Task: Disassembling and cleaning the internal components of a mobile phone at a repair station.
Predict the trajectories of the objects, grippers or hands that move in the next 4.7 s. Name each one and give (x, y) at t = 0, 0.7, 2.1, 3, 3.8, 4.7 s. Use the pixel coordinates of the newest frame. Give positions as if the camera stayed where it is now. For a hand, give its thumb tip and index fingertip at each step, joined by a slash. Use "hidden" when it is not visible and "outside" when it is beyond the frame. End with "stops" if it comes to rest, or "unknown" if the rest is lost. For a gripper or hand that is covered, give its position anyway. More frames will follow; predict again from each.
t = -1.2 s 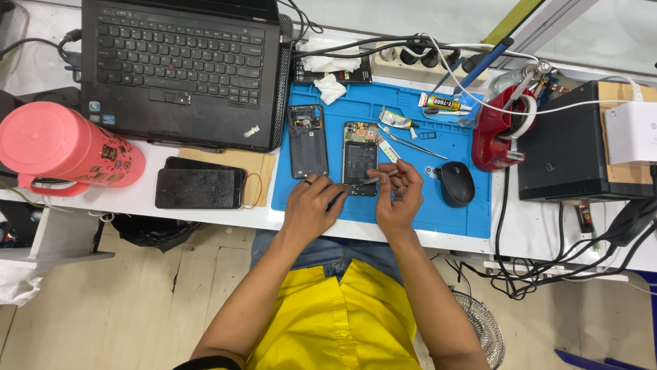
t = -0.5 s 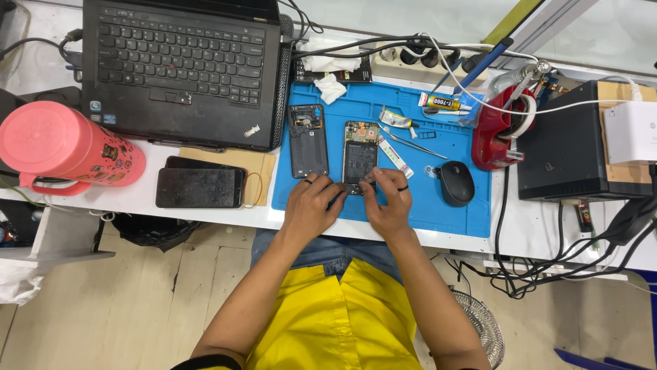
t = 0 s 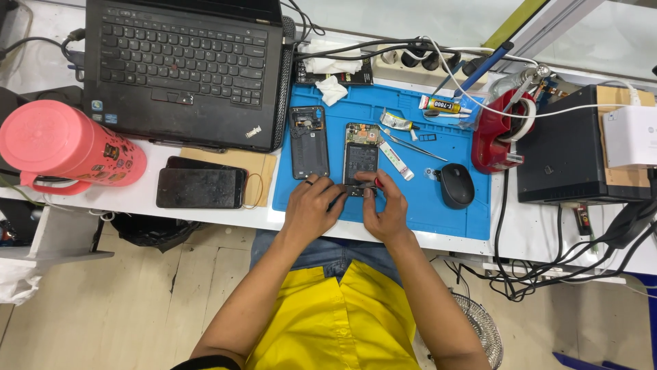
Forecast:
small silver screwdriver with red cap: (372, 183) (376, 171) (378, 171) (392, 167) (369, 180) (338, 183)
left hand: (345, 193)/(344, 191) (345, 193)/(345, 189) (352, 185)/(353, 186) (353, 109)/(357, 106) (340, 195)/(339, 189) (341, 200)/(340, 198)
right hand: (365, 186)/(378, 168) (386, 167)/(401, 147) (387, 167)/(402, 150) (402, 165)/(421, 150) (366, 182)/(379, 170) (340, 180)/(327, 166)

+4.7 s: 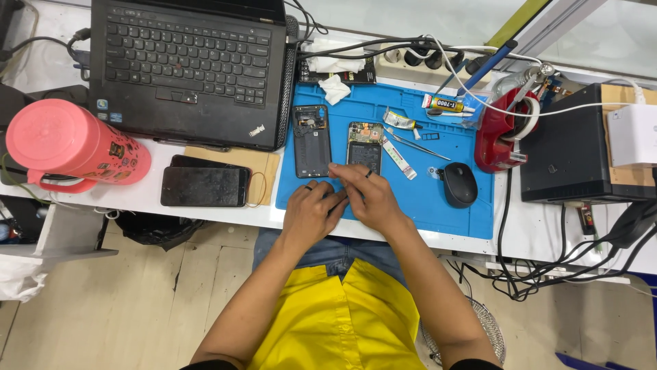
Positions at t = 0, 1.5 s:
right hand: (344, 178)/(331, 165) (355, 176)/(361, 152)

